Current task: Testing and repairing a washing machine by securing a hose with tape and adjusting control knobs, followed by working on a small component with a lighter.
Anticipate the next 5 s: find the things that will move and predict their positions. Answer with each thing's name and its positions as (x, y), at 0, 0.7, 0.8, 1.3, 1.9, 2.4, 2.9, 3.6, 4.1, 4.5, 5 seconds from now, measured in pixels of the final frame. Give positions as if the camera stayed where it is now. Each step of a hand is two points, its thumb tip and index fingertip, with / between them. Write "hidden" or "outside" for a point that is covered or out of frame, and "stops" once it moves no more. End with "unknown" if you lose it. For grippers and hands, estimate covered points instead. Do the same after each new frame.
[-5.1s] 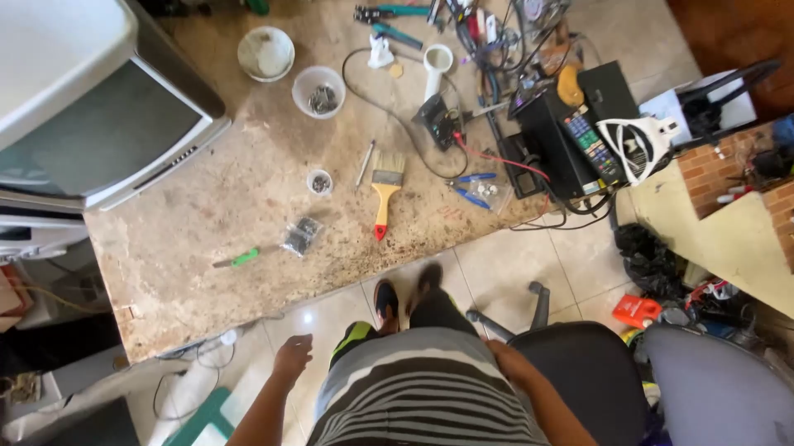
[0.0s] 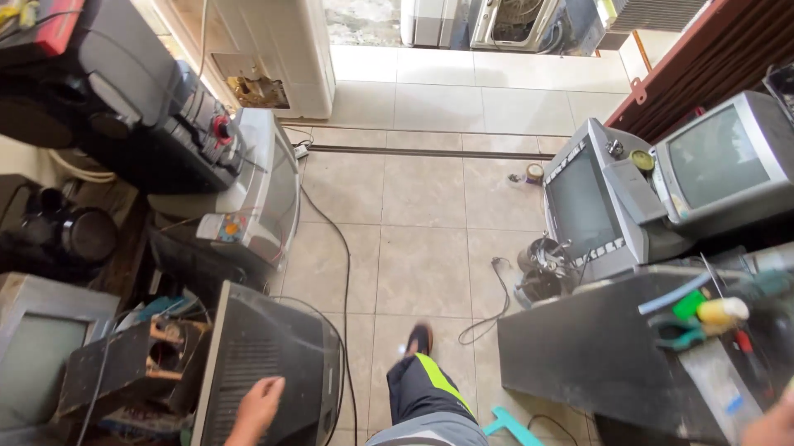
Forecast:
roll of cream masking tape: hidden (431, 85) (420, 66) outside outside outside outside outside outside outside outside
white hose with blue tip: (203, 37) (203, 37) (203, 37) (203, 37) (203, 37) (203, 37) (248, 15) (258, 18) (256, 5) outside outside
left hand: (283, 381)/(283, 383) (408, 82)/(427, 95) (399, 58)/(414, 71) outside outside outside outside outside outside outside outside

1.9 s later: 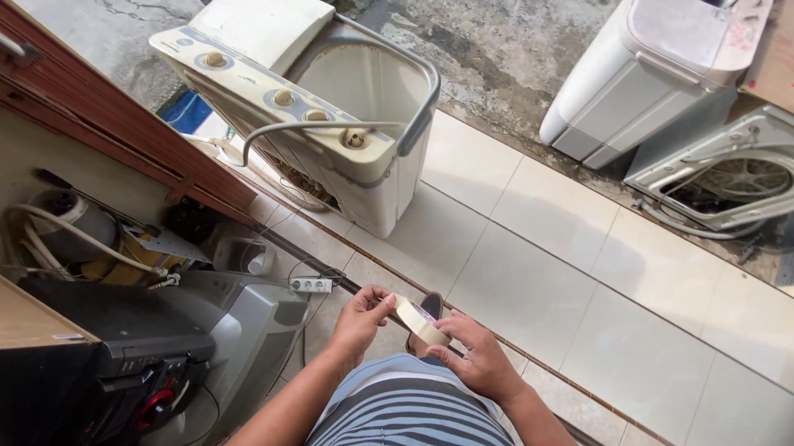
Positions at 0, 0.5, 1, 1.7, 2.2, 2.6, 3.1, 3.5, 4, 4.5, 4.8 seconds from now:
roll of cream masking tape: (422, 323) (435, 207) (390, 125) (377, 123) (377, 123) (373, 124) (381, 153) (404, 177) (402, 179) (387, 193) (361, 187)
white hose with blue tip: (304, 125) (304, 125) (301, 131) (303, 146) (304, 144) (304, 137) (292, 133) (282, 128) stops
strip of masking tape: hidden (394, 190) (368, 120) (359, 127) (361, 128) (359, 125) (367, 135) (372, 140) (383, 149) (378, 151) (368, 155)
left hand: (393, 297)/(392, 300) (379, 181)/(378, 185) (355, 118)/(353, 123) (345, 124)/(346, 123) (355, 134)/(361, 140) (351, 137)/(358, 136) (353, 136)/(362, 137) (347, 134)/(354, 139) (355, 131)/(353, 108) (369, 156)/(364, 167) (367, 158)/(360, 166)
right hand: (430, 349)/(432, 339) (435, 222)/(436, 204) (392, 128)/(396, 110) (382, 114)/(382, 104) (382, 119)/(380, 107) (377, 122)/(376, 108) (372, 136)/(378, 136) (403, 168)/(389, 150) (393, 167)/(396, 158) (393, 164)/(394, 171) (373, 166)/(362, 153)

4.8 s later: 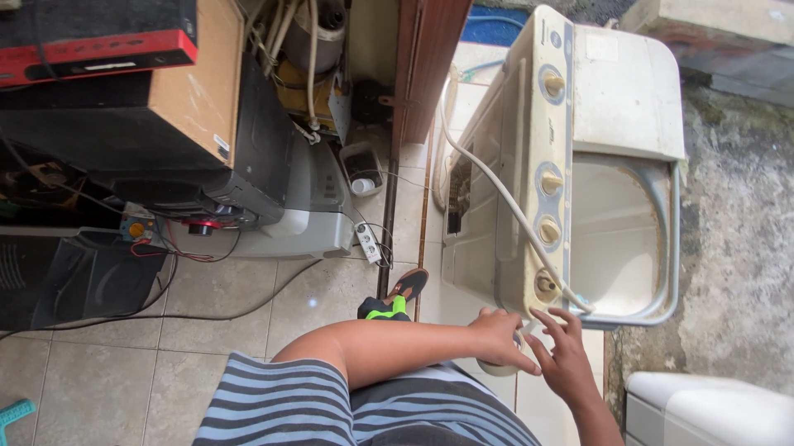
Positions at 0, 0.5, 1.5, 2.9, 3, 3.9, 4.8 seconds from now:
roll of cream masking tape: (500, 356) (496, 343) (484, 335) hidden hidden hidden hidden
white hose with blue tip: (519, 213) (519, 213) (519, 213) (519, 213) (519, 213) (501, 230) (496, 225)
strip of masking tape: (536, 322) (543, 307) (547, 301) (571, 303) (573, 300) (573, 297) (561, 304)
left hand: (541, 372)/(520, 329) (522, 329)/(514, 332) (512, 321)/(514, 332) unknown
right hand: (528, 339)/(534, 313) (522, 331)/(524, 327) (528, 325)/(520, 320) (549, 331)/(559, 320) (553, 330)/(565, 323) (594, 313)/(604, 311) (565, 317)/(586, 324)

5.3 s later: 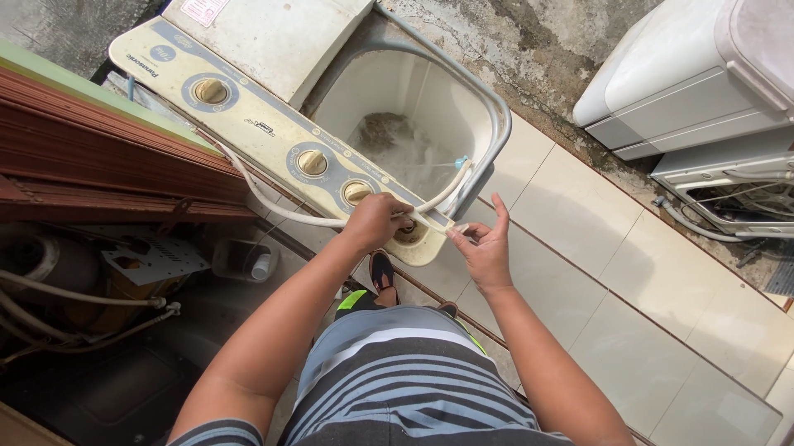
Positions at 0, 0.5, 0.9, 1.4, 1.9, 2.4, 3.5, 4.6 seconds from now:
strip of masking tape: (434, 223) (418, 221) (413, 224) (408, 221) (413, 221) (399, 215) (401, 207) (420, 212)
left hand: (406, 221)/(410, 211) (404, 217)/(408, 210) (405, 221)/(410, 214) (403, 222)/(409, 215) (403, 241)/(407, 216) (390, 237)/(390, 212) (397, 230)/(389, 209) (410, 223)/(412, 215)
right hand: (451, 233)/(486, 200) (441, 250)/(428, 237) (421, 251)/(405, 238) (408, 244)/(405, 229) (409, 239)/(416, 219) (401, 233)/(405, 215) (399, 210)/(393, 217) (457, 250)/(450, 230)

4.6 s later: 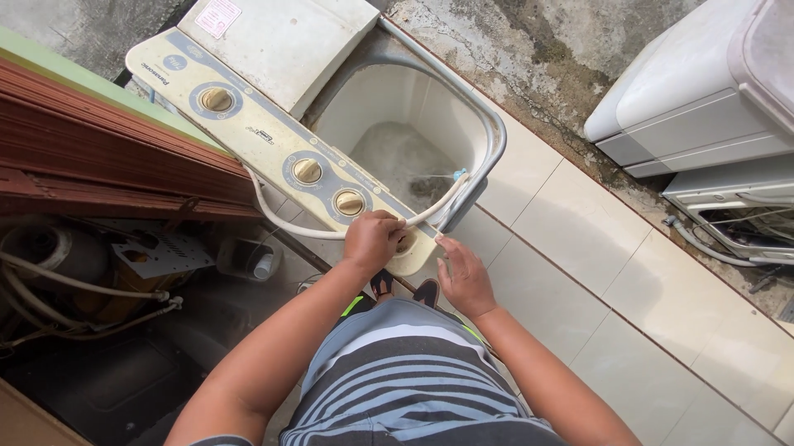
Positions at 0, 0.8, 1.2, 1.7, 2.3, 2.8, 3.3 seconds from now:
white hose with blue tip: (337, 235) (337, 236) (338, 235) (343, 237) (378, 231) (395, 229) (368, 227)
right hand: (443, 263)/(437, 243) (519, 374)/(518, 373) (515, 400)/(517, 400) (506, 426)/(508, 426) outside outside outside

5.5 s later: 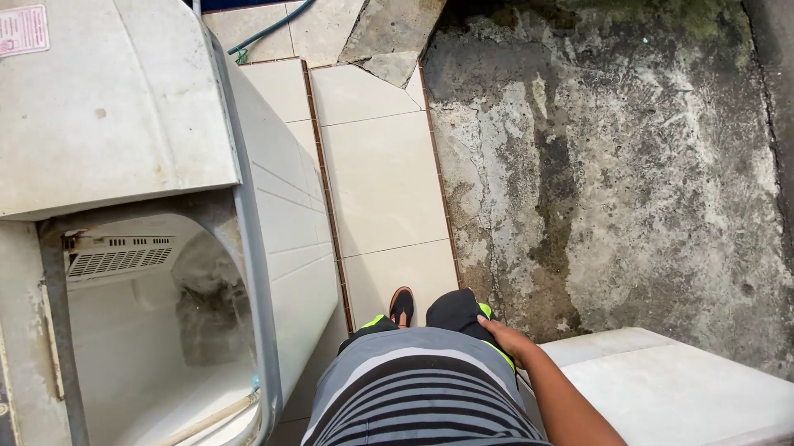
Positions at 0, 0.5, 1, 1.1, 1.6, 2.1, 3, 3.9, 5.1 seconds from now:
right hand: (479, 316)/(476, 324) (476, 197)/(485, 208) outside outside outside outside outside outside outside

